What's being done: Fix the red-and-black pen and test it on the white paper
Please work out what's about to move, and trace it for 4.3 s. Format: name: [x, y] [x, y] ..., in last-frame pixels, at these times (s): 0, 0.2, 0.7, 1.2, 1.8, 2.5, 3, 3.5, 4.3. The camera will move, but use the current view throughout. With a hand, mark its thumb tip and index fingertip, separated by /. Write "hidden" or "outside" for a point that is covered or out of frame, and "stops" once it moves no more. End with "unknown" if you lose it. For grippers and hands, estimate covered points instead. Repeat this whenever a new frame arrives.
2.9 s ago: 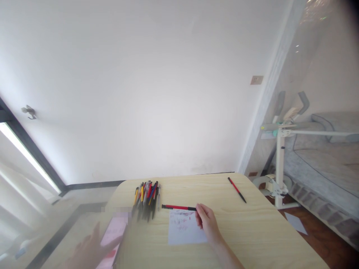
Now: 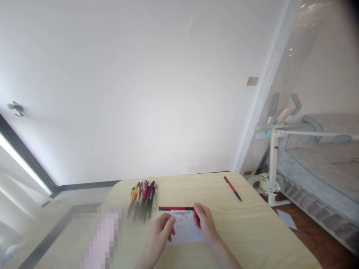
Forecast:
red-and-black pen: [177, 208] [177, 209] [176, 214] [176, 214] [176, 214] [175, 213] [173, 215] [171, 220] [171, 220]
left hand: [173, 215]/[174, 226] [174, 208]/[176, 226] [171, 212]/[172, 233] [171, 213]/[171, 235] [171, 213]/[171, 235] [168, 211]/[173, 223] [171, 212]/[174, 228] [169, 211]/[176, 230] [170, 211]/[176, 232]
right hand: [195, 204]/[195, 217] [194, 204]/[195, 219] [192, 205]/[194, 220] [193, 205]/[194, 221] [192, 205]/[194, 220] [191, 206]/[193, 221] [191, 206]/[193, 222] [189, 209]/[192, 226] [188, 209]/[192, 225]

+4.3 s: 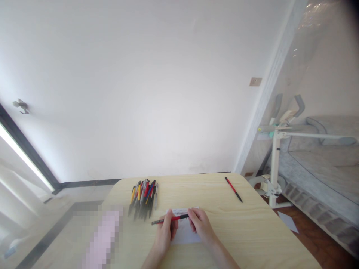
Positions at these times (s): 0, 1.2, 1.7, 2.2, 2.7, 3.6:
red-and-black pen: [171, 219] [175, 213] [175, 213] [176, 211] [175, 214] [173, 216]
right hand: [188, 209]/[192, 225] [192, 204]/[194, 220] [192, 204]/[194, 220] [194, 203]/[195, 218] [191, 206]/[193, 221] [189, 208]/[192, 224]

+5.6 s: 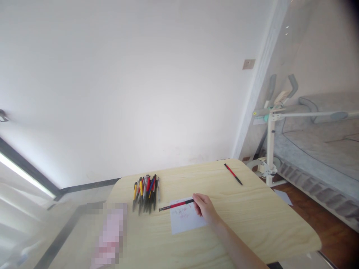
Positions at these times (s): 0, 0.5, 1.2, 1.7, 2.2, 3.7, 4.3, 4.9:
right hand: [193, 195]/[197, 209] [193, 194]/[197, 208] [195, 194]/[198, 208] [192, 197]/[195, 211] [191, 199]/[194, 212] [192, 197]/[194, 209] [191, 199]/[195, 211] [203, 189]/[202, 199]

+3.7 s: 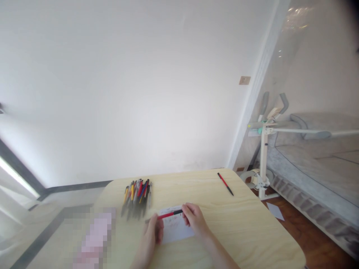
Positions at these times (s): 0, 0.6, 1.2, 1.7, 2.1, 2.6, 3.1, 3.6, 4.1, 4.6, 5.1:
red-and-black pen: [165, 215] [165, 217] [162, 212] [169, 212] [168, 212] [165, 210] [161, 211] [161, 209] [166, 201] [169, 205] [168, 205]
left hand: [157, 215]/[161, 237] [155, 216]/[162, 229] [153, 213]/[163, 220] [162, 208]/[167, 220] [164, 211]/[164, 222] [156, 210]/[162, 230] [153, 209]/[156, 210] [153, 208]/[155, 209] [159, 201]/[161, 201] [160, 203]/[166, 203] [161, 204]/[167, 205]
right hand: [182, 205]/[184, 218] [181, 207]/[184, 220] [194, 197]/[192, 208] [185, 202]/[188, 216] [182, 205]/[186, 218] [181, 207]/[184, 221] [190, 200]/[189, 205] [188, 218]/[184, 207] [180, 196]/[181, 205] [183, 199]/[186, 212] [182, 200]/[186, 213]

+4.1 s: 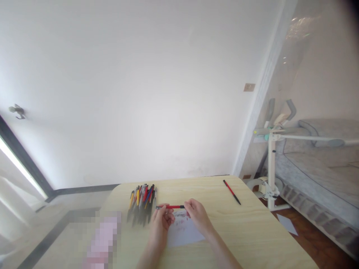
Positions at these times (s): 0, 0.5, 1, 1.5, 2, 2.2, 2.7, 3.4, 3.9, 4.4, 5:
left hand: [166, 207]/[168, 206] [167, 209]/[172, 209] [168, 209]/[173, 210] [169, 209]/[174, 209] [168, 209]/[172, 209] [172, 211]/[174, 208] [173, 211]/[177, 211] stops
right hand: [186, 202]/[187, 211] [190, 205]/[192, 219] [188, 206]/[193, 220] [188, 206]/[193, 220] [191, 204]/[194, 219] [190, 205]/[193, 220] [188, 207]/[190, 221] [187, 208]/[187, 220] [186, 210]/[186, 217] [185, 211]/[184, 211] [188, 206]/[187, 215]

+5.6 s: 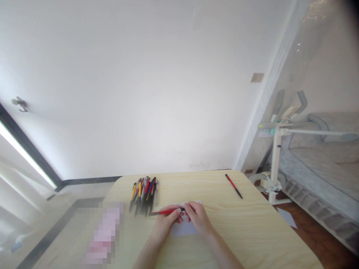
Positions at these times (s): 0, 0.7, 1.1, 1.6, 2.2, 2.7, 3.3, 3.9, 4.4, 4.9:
left hand: [180, 211]/[182, 208] [179, 208]/[179, 211] [174, 204]/[179, 207] stops
right hand: [185, 203]/[186, 216] [186, 202]/[186, 216] [186, 202]/[188, 216] [187, 201]/[188, 214] [185, 203]/[186, 211] [184, 205]/[184, 207] [186, 201]/[187, 212] [185, 203]/[186, 210] [184, 204]/[185, 207] [184, 206]/[184, 203]

